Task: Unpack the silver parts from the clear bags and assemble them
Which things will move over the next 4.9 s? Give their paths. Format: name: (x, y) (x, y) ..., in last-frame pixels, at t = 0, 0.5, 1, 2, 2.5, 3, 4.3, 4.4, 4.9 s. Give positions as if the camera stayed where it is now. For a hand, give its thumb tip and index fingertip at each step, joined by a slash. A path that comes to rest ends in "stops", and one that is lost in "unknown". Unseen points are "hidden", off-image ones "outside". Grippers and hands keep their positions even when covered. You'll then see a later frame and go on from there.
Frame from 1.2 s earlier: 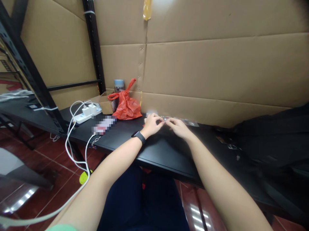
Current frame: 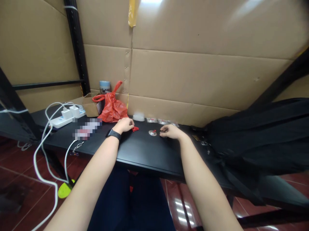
round silver disc: (153, 133) (153, 133) (153, 133) (153, 133) (153, 133) (153, 133) (150, 123) (150, 123) (158, 121)
round silver disc: hidden (164, 130) (164, 128) (150, 122) (150, 122) (147, 126) (149, 121) (149, 121) (158, 120)
left hand: (152, 127)/(155, 127) (154, 130)/(155, 130) (133, 114)/(132, 113) (167, 124)/(167, 124) (167, 124)/(167, 123) (166, 122)/(167, 120) (167, 124)/(168, 124) (167, 123)/(168, 124) (161, 124)/(161, 125)
right hand: (180, 136)/(181, 132) (181, 134)/(183, 129) (181, 133)/(183, 130) (167, 127)/(168, 121) (168, 124)/(169, 124) (172, 124)/(172, 127) (170, 123)/(171, 122) (170, 123)/(170, 121) (176, 125)/(174, 121)

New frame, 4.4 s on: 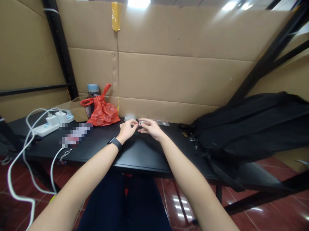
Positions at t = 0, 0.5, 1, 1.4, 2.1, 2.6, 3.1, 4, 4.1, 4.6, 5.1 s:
round silver disc: (141, 126) (149, 123) (149, 122) (152, 121) (153, 123) (148, 130) (143, 130) hidden hidden hidden hidden
round silver disc: (140, 124) (149, 122) (149, 120) (152, 120) (153, 121) (148, 129) (143, 128) hidden hidden hidden hidden
small clear plastic bag: hidden hidden hidden (132, 115) (142, 130) (141, 129) (140, 130) (141, 128) (141, 128) (141, 130) (141, 127)
left hand: (158, 125)/(159, 125) (153, 126)/(153, 127) (152, 125)/(153, 125) (151, 120)/(154, 119) (161, 136)/(162, 137) (158, 139)/(164, 138) (158, 139)/(164, 139) (157, 131)/(156, 132) (156, 132)/(155, 133) (159, 131)/(160, 129) (156, 128)/(157, 121)
right hand: (161, 125)/(160, 122) (166, 126)/(165, 122) (167, 126)/(166, 121) (168, 125)/(168, 120) (170, 129)/(169, 123) (166, 137)/(168, 136) (163, 131)/(162, 129) (166, 132)/(167, 132) (166, 132)/(166, 133) (163, 135)/(161, 132) (162, 132)/(162, 124)

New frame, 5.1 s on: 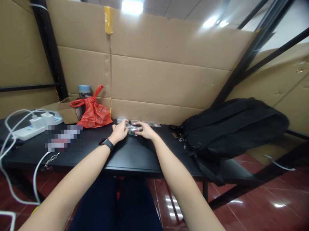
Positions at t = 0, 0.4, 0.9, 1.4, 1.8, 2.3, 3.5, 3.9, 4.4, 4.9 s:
small clear plastic bag: (133, 129) (141, 119) (148, 123) hidden hidden hidden hidden hidden hidden hidden
round silver disc: hidden (146, 135) (146, 135) (144, 133) (144, 132) (143, 126) (131, 125) (132, 125) (137, 132) (135, 136)
left hand: (148, 130)/(150, 123) (146, 126)/(146, 121) (141, 129)/(143, 128) (143, 130)/(146, 129) (139, 129)/(142, 129) (140, 131)/(140, 131) (148, 127)/(149, 122) (150, 126)/(149, 121) (139, 126)/(140, 126) (142, 133)/(143, 135)
right hand: (155, 134)/(155, 126) (164, 122)/(167, 117) (166, 122)/(168, 119) (164, 137)/(165, 132) (163, 135)/(163, 131) (163, 131)/(161, 126) (150, 132)/(151, 124) (152, 123)/(153, 127) (157, 129)/(158, 131) (163, 137)/(162, 132)

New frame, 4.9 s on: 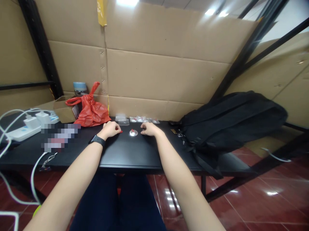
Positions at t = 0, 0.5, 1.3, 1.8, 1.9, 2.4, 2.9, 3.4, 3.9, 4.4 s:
round silver disc: (133, 133) (133, 133) (133, 133) (133, 133) (133, 133) (133, 133) (133, 133) (132, 125) (138, 119) (139, 127)
round silver disc: (143, 132) (145, 132) (132, 122) (132, 121) (131, 122) (132, 125) (134, 131) (131, 123) (138, 118) (139, 126)
small clear plastic bag: hidden hidden hidden hidden hidden hidden hidden hidden (124, 123) (133, 130)
left hand: (141, 131)/(141, 132) (147, 126)/(146, 126) (147, 122)/(148, 123) (148, 121)/(148, 122) (148, 121)/(148, 122) (151, 128)/(151, 126) (147, 125)/(148, 126) (148, 124)/(148, 125) (149, 129)/(148, 126) (152, 138)/(153, 137)
right hand: (162, 134)/(161, 129) (164, 134)/(165, 129) (147, 127)/(149, 118) (149, 121)/(150, 121) (150, 120)/(150, 123) (151, 123)/(151, 126) (155, 132)/(155, 132) (150, 124)/(152, 122) (151, 122)/(155, 116) (156, 135)/(157, 129)

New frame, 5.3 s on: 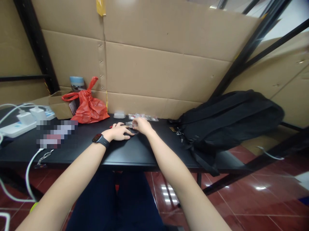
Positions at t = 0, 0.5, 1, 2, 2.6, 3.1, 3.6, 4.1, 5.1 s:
small clear plastic bag: (131, 126) (131, 128) (130, 125) (126, 126) (127, 126) (146, 115) (155, 119) hidden hidden
round silver disc: hidden hidden hidden hidden hidden (144, 130) (144, 130) (142, 130) (130, 119)
left hand: (150, 138)/(155, 136) (151, 139)/(152, 128) (148, 127)/(146, 130) (143, 126)/(144, 128) (144, 126)/(143, 129) (142, 125)/(141, 128) (139, 125)/(140, 127) (138, 132)/(139, 130) (147, 122)/(146, 119)
right hand: (155, 129)/(153, 125) (153, 135)/(154, 130) (156, 127)/(156, 128) (153, 129)/(152, 122) (152, 129)/(151, 124) (168, 119)/(169, 114) (173, 118)/(173, 115) (164, 130)/(166, 125) (148, 126)/(148, 117)

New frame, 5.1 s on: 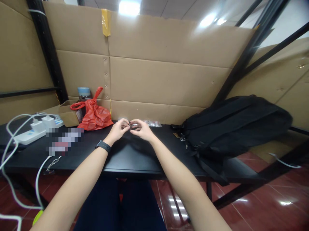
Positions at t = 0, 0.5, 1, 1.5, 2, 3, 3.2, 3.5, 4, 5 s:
round silver disc: (134, 126) (132, 126) (132, 125) (133, 124) (133, 125) (134, 131) (135, 133) (138, 138) stops
round silver disc: hidden hidden hidden hidden hidden hidden hidden (147, 137) (147, 135) (137, 126)
left hand: (151, 128)/(150, 125) (150, 127)/(149, 123) (150, 126)/(147, 122) (151, 126)/(148, 123) (149, 127)/(149, 124) (153, 134)/(153, 132) (143, 129)/(145, 128) (142, 134)/(142, 132) (145, 133)/(144, 134) (152, 126)/(152, 127)
right hand: (151, 132)/(151, 124) (150, 133)/(151, 124) (149, 131)/(152, 125) (150, 130)/(153, 124) (150, 130)/(154, 124) (156, 127)/(155, 131) (159, 129)/(158, 132) (164, 133)/(164, 132) (166, 139)/(167, 133) (152, 132)/(155, 124)

